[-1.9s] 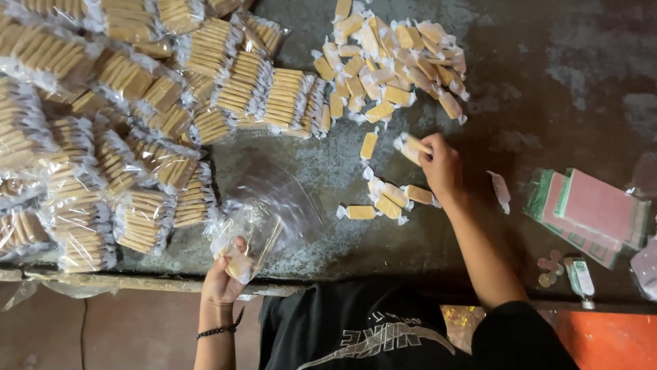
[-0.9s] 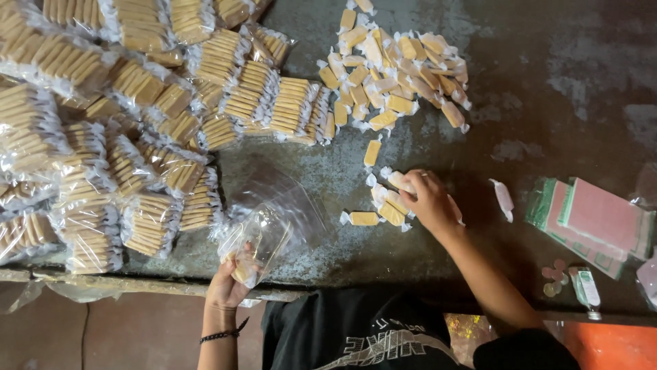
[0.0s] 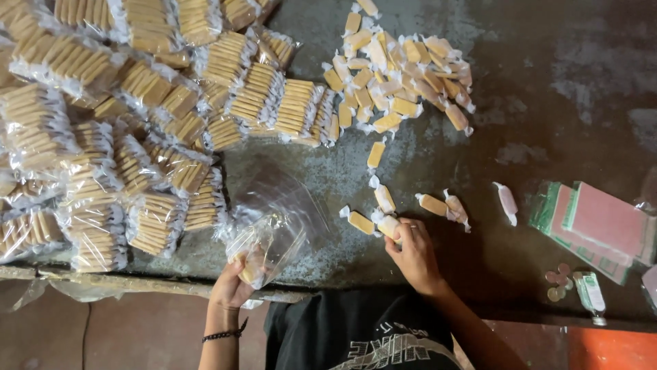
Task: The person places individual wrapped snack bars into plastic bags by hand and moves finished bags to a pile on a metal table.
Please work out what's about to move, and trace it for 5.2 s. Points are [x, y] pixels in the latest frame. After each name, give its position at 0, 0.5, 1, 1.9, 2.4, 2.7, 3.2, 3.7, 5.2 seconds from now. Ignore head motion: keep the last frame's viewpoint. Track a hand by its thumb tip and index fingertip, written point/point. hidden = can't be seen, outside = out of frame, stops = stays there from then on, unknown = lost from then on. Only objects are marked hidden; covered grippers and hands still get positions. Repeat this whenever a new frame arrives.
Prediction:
clear plastic bag of snack bars: [261, 252] [258, 254] [261, 252] [258, 251] [258, 251] [259, 253] [264, 251] [262, 252] [348, 241]
bunch of wrapped snack bars: [390, 226] [401, 223] [410, 216] [386, 231] [428, 204] [436, 204] [430, 220] [404, 215] [445, 226]
left hand: [241, 263]/[253, 253] [241, 265]/[256, 251] [244, 264]/[251, 259] [242, 264]/[257, 256] [244, 262]/[258, 247] [246, 262]/[254, 253] [247, 264]/[254, 254] [247, 264]/[256, 251] [331, 239]/[342, 227]
right hand: [391, 237]/[401, 236] [406, 231]/[413, 227] [405, 226]/[414, 230] [386, 237]/[386, 234] [429, 211]/[434, 210] [444, 212]/[446, 208] [426, 226]/[434, 224] [399, 222]/[410, 220] [424, 244]/[444, 219]

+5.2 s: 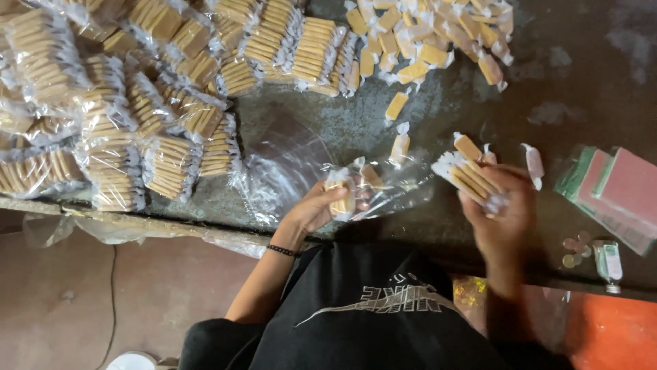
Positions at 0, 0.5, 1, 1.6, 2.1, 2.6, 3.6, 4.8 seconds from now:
clear plastic bag of snack bars: [364, 192] [376, 216] [398, 212] [294, 197] [249, 205] [248, 209] [250, 213] [303, 202]
bunch of wrapped snack bars: [470, 180] [395, 219] hidden hidden hidden hidden hidden hidden
small stack of wrapped snack bars: hidden hidden hidden hidden hidden hidden [382, 151] [400, 167]
wrapped yellow snack bar: [467, 148] [467, 148] [467, 148] [467, 148] [469, 145] [442, 166] hidden hidden
left hand: [347, 189]/[359, 178] [381, 216]/[386, 204] [384, 218]/[394, 197] [286, 203]/[308, 193] [230, 215]/[257, 185] [236, 216]/[260, 186] [237, 221]/[261, 188] [284, 209]/[295, 190]
right hand: [444, 198]/[469, 173] [407, 237]/[389, 214] [409, 212]/[406, 194] [495, 164]/[503, 159] [472, 153]/[478, 140] [484, 173]/[495, 161] [382, 158]/[390, 153] [400, 178]/[409, 154]

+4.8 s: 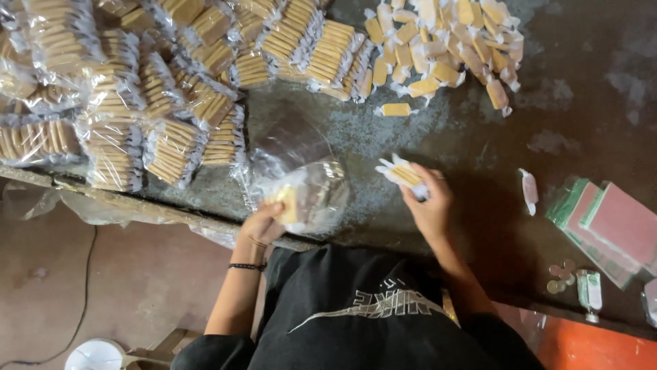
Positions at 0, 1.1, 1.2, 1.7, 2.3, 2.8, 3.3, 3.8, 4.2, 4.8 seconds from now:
clear plastic bag of snack bars: [303, 200] [331, 196] [333, 201] [352, 209] [359, 205] [366, 208] [382, 217] [392, 222] [394, 195] [364, 210]
small stack of wrapped snack bars: [404, 176] [423, 168] [422, 165] [411, 224] [426, 235] [457, 228] [415, 228] [407, 226] hidden hidden
left hand: [283, 205]/[296, 188] [318, 196]/[337, 186] [319, 200]/[335, 187] [343, 210]/[353, 195] [340, 207]/[358, 196] [348, 211]/[366, 200] [367, 215]/[375, 205] [377, 218]/[384, 208] [376, 196]/[383, 180] [367, 189]/[378, 170]
right hand: [403, 187]/[415, 164] [431, 177]/[442, 158] [424, 177]/[435, 156] [420, 228]/[416, 201] [441, 242]/[411, 214] [467, 241]/[455, 228] [416, 241]/[416, 233] [434, 231]/[407, 205] [436, 196]/[424, 181] [386, 184]/[386, 189]

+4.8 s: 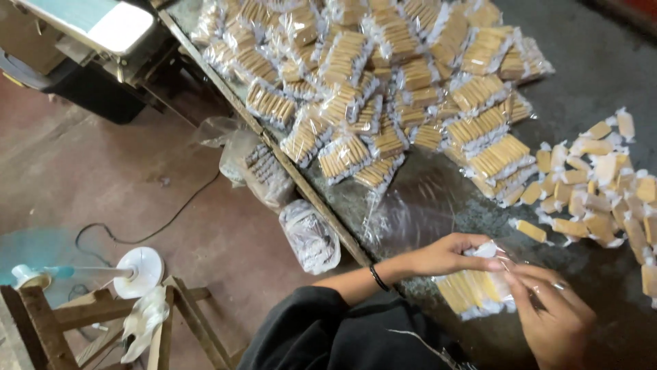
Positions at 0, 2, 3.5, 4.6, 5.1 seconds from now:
clear plastic bag of snack bars: [477, 285] [410, 224] hidden hidden hidden
clear plastic bag: hidden hidden [398, 215] [438, 302] [432, 246]
left hand: [491, 270]/[506, 262] [404, 232]/[411, 209] [334, 77]/[333, 74] [476, 288]/[476, 286] [447, 259]/[447, 237]

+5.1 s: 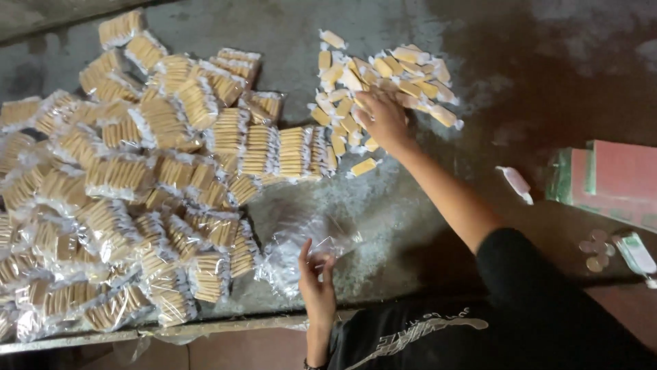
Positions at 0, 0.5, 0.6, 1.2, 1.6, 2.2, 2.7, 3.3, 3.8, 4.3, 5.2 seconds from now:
clear plastic bag: [326, 247] [300, 250] [299, 248] [326, 232] [322, 229] [303, 247] [299, 248] [294, 245] [283, 239] [287, 251] [312, 203]
handful of wrapped yellow snack bars: hidden [413, 238] [414, 241] [401, 228] [408, 240] [407, 233] [390, 228] [394, 232] [389, 241] [366, 197] [363, 211]
wrapped yellow snack bar: hidden [362, 194] [362, 194] [362, 194] [362, 194] [362, 194] [362, 194] [362, 194] [362, 194] [359, 192] [336, 236]
left hand: [331, 260]/[315, 245] [300, 254]/[304, 272] [299, 252]/[305, 264] [298, 260]/[299, 253] [342, 214]/[335, 199] [293, 252]/[269, 234] [281, 251]/[278, 253] [269, 257]/[268, 270] [254, 262]/[248, 267] [262, 271]/[263, 256] [302, 214]/[297, 195]
right hand: [358, 121]/[357, 110] [420, 206]/[413, 199] [426, 234]/[419, 228] [403, 238]/[404, 232] [413, 244]/[410, 227] [408, 238]/[414, 230] [393, 235]/[390, 229] [396, 232]/[398, 224] [394, 248]/[394, 246] [368, 205]/[372, 198] [364, 220]/[362, 207]

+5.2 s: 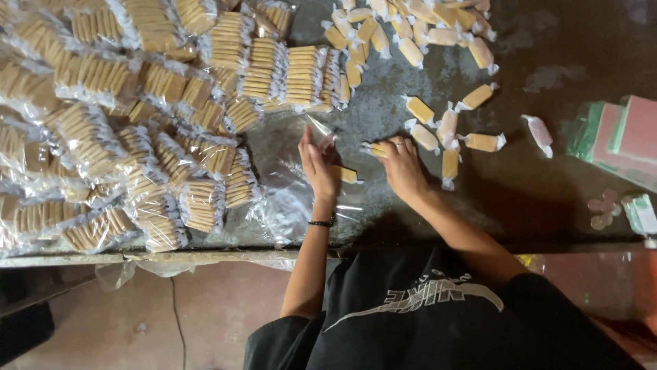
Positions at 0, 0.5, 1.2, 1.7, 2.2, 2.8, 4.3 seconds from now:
clear plastic bag: [320, 139] [314, 140] [383, 123] [339, 116] [372, 152] [387, 147] [400, 209]
handful of wrapped yellow snack bars: [378, 150] [360, 170] [384, 168] [401, 166] [414, 163] [402, 154] [387, 208]
left hand: [312, 146]/[308, 126] [284, 146]/[301, 124] [396, 138]/[390, 117] [357, 124]/[361, 108] [391, 165]/[394, 152] [431, 196]/[437, 188] [375, 174]/[386, 181]
right hand: [377, 160]/[377, 146] [365, 179]/[364, 160] [400, 171]/[399, 158] [395, 171]/[408, 156] [411, 170]/[429, 157] [400, 169]/[413, 146] [396, 210]/[393, 184]

